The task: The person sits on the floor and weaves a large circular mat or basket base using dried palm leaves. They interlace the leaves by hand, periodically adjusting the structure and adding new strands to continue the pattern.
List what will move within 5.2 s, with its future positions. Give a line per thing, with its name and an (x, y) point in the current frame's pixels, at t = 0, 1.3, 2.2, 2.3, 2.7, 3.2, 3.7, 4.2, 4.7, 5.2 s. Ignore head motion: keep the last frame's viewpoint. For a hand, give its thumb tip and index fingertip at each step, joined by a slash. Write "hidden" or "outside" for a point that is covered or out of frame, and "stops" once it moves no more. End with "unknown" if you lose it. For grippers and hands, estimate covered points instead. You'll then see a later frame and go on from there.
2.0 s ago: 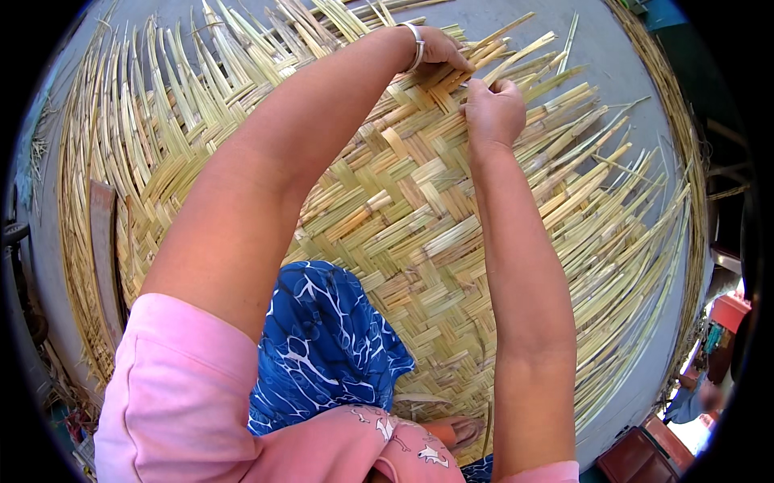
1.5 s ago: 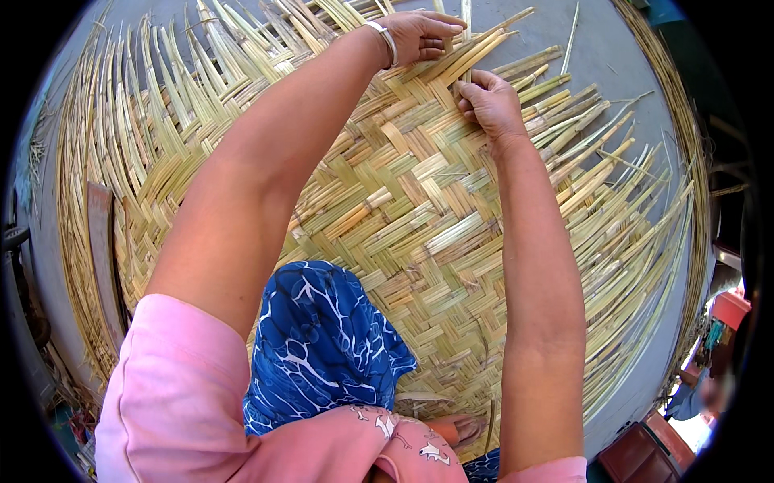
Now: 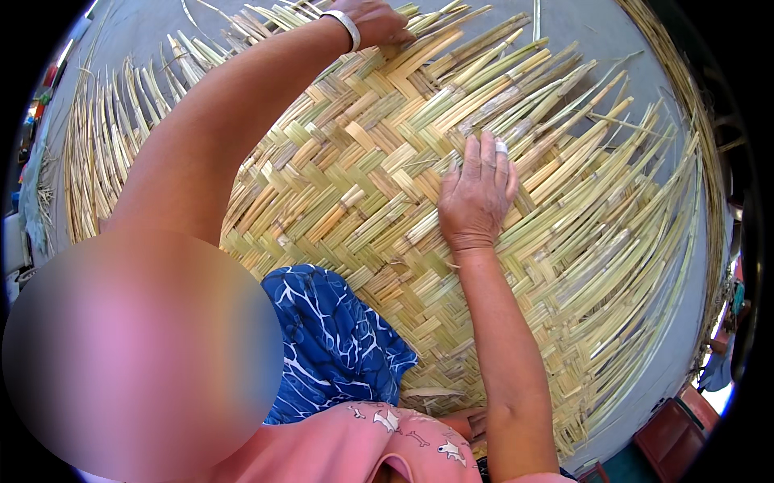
left hand: (404, 39)/(380, 34) (404, 94)/(420, 71) (473, 183)/(489, 141) (477, 182)/(490, 142) (482, 166)/(489, 131) (484, 159)/(491, 128) (484, 159)/(490, 130) unknown
right hand: (453, 166)/(475, 138) (481, 191)/(513, 165) (456, 239)/(492, 212) (449, 266)/(477, 234) (511, 232)/(527, 211) (536, 191)/(532, 188) (526, 192)/(533, 189) (535, 178)/(537, 177) (530, 182)/(537, 179) (534, 191)/(526, 189)

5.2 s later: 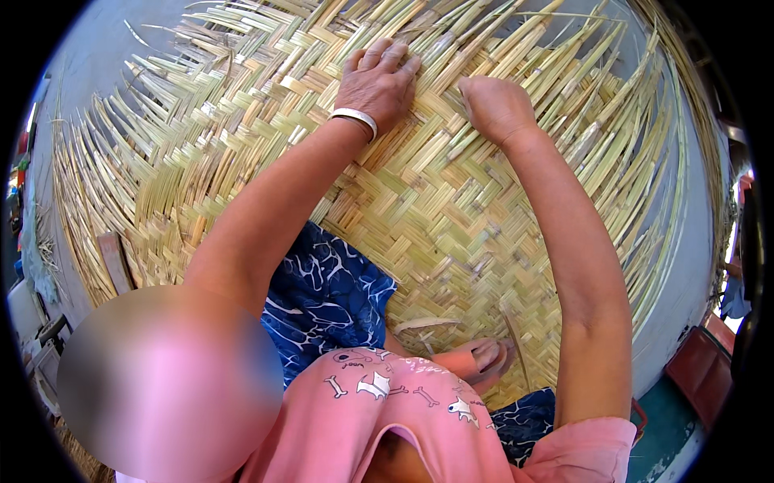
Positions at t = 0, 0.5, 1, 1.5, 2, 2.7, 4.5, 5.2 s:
long dried palm leaf strip: (519, 355) (519, 355) (519, 355) (519, 355) (514, 368) (558, 357) (609, 390) (577, 293)
left hand: (409, 81)/(413, 59) (403, 54)/(376, 19) (385, 53)/(357, 24) (386, 104)/(366, 66) (495, 354)/(497, 344) (522, 253)/(528, 244) (377, 111)/(383, 112) (562, 248)/(564, 249)
right hand: (477, 98)/(470, 99) (481, 119)/(478, 115) (586, 332)/(587, 316) (523, 370)/(537, 356) (510, 375)/(519, 364) (567, 381)/(569, 376) unknown

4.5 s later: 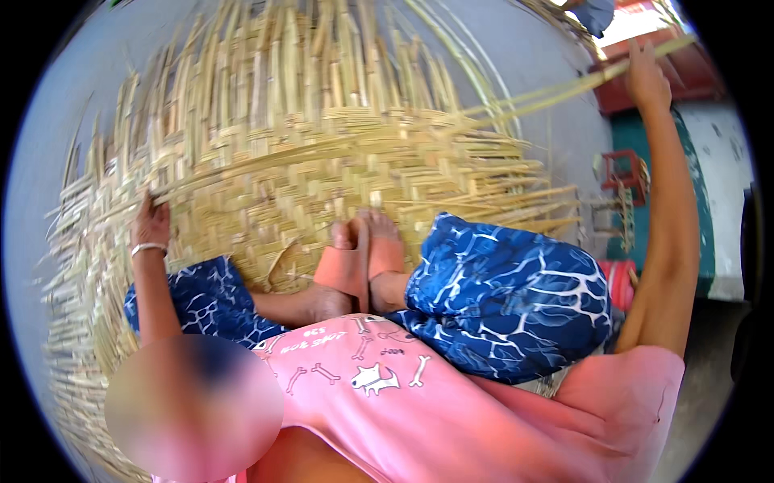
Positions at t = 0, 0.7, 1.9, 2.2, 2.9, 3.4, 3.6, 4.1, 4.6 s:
long dried palm leaf strip: (417, 128) (336, 130) (365, 90) (366, 88) (370, 92) (370, 90) (366, 92) (335, 99) (326, 100)
left hand: (156, 189)/(160, 186) (294, 124)/(301, 122) (303, 55)/(292, 63) (295, 86)/(281, 85) (286, 75)/(284, 75) (320, 67)/(303, 68) (316, 59)/(309, 61) (254, 90)/(256, 85) (234, 109)/(233, 103)
right hand: (639, 71)/(634, 46) (343, 136)/(350, 147) (362, 88)/(356, 97) (363, 92)/(356, 100) (368, 93)/(360, 101) (370, 93)/(362, 101) (363, 96)/(357, 105) (342, 102)/(348, 111) (334, 100)/(345, 102)

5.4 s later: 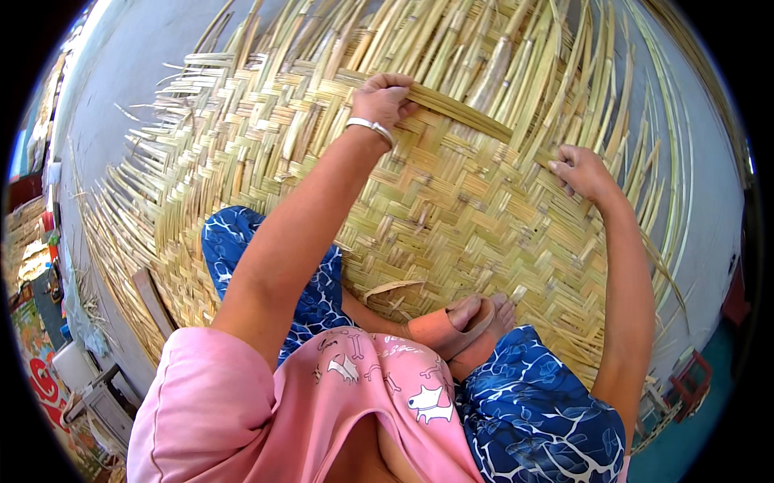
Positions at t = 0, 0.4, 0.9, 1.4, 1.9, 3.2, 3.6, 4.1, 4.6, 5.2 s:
long dried palm leaf strip: (542, 155) (530, 155) (527, 154) (558, 181) (560, 184) (533, 151) (528, 148) (527, 150) (528, 151) (507, 135)
left hand: (407, 88)/(407, 81) (401, 88)/(404, 80) (427, 60)/(432, 59) (499, 95)/(485, 87) (484, 94)/(476, 84) (410, 77)/(412, 65) (405, 69)/(405, 57) (407, 58)/(406, 47) (391, 86)/(396, 80) (384, 95)/(392, 81)
right hand: (552, 168)/(563, 175) (542, 157)/(550, 150) (484, 125)/(495, 129) (501, 120)/(511, 133) (493, 120)/(503, 128) (492, 129)/(490, 131) (492, 126)/(491, 127) (494, 124)/(492, 128) (493, 128)/(492, 122) (425, 115)/(435, 109)

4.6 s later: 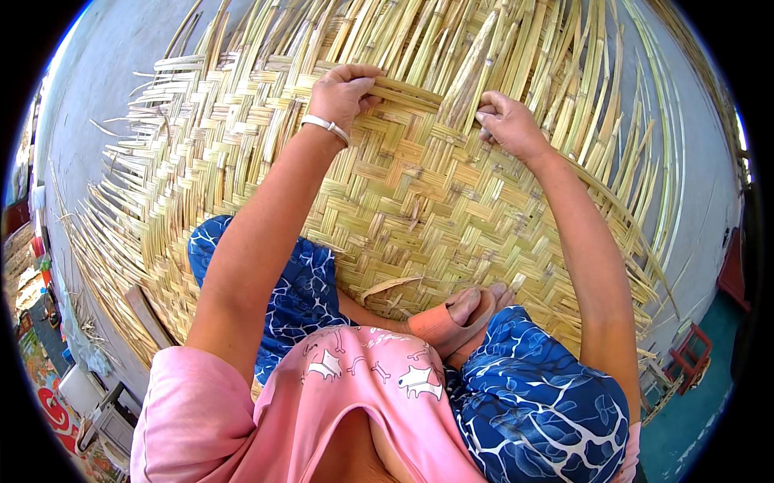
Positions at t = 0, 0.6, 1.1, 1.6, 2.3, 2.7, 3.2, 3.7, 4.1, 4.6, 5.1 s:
long dried palm leaf strip: (514, 130) (493, 116) (487, 118) (546, 153) (549, 149) (542, 143) (552, 154) (552, 154) (552, 154) (605, 180) (614, 196)
left hand: (373, 77)/(377, 70) (367, 87)/(374, 72) (399, 24)/(385, 31) (439, 23)/(426, 38) (425, 25)/(430, 34) (395, 32)/(395, 39) (354, 66)/(352, 59) (421, 128)/(425, 90) (418, 123)/(421, 93) (525, 175)/(533, 136) (513, 169)/(527, 132)
right hand: (481, 114)/(479, 107) (411, 105)/(420, 97) (417, 86)/(426, 87) (437, 78)/(438, 81) (421, 88)/(426, 87) (421, 95)/(425, 93) (442, 108)/(440, 89) (444, 166)/(436, 137) (621, 216)/(615, 210) (642, 209)/(640, 203) (672, 262)/(670, 250)

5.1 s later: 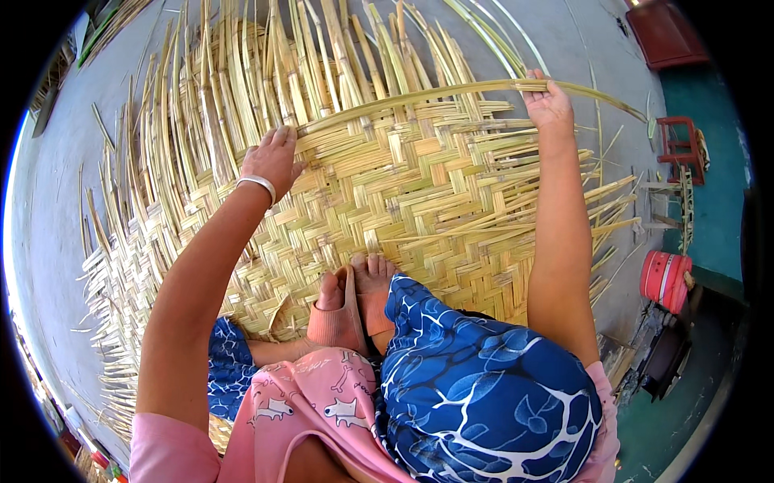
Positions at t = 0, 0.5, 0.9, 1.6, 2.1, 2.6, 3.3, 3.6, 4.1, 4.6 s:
long dried palm leaf strip: (472, 87) (485, 98) (330, 67) (356, 128) (361, 130) (363, 118) (374, 110) (440, 86) (354, 98) (315, 107)
left hand: (300, 163)/(290, 128) (300, 162)/(291, 132) (377, 80)/(395, 57) (329, 119)/(326, 121) (339, 149)/(338, 144) (360, 124)/(356, 132) (312, 80)/(317, 85) (329, 118)/(315, 95) (318, 116)/(309, 120) (297, 108)/(289, 122)
right hand: (551, 82)/(540, 75) (574, 62)/(562, 58) (405, 102)/(405, 95) (364, 148)/(371, 145) (377, 141)/(378, 141) (380, 129)/(388, 129) (432, 122)/(426, 128) (636, 77)/(626, 69) (419, 83)/(413, 89) (351, 79)/(365, 79)

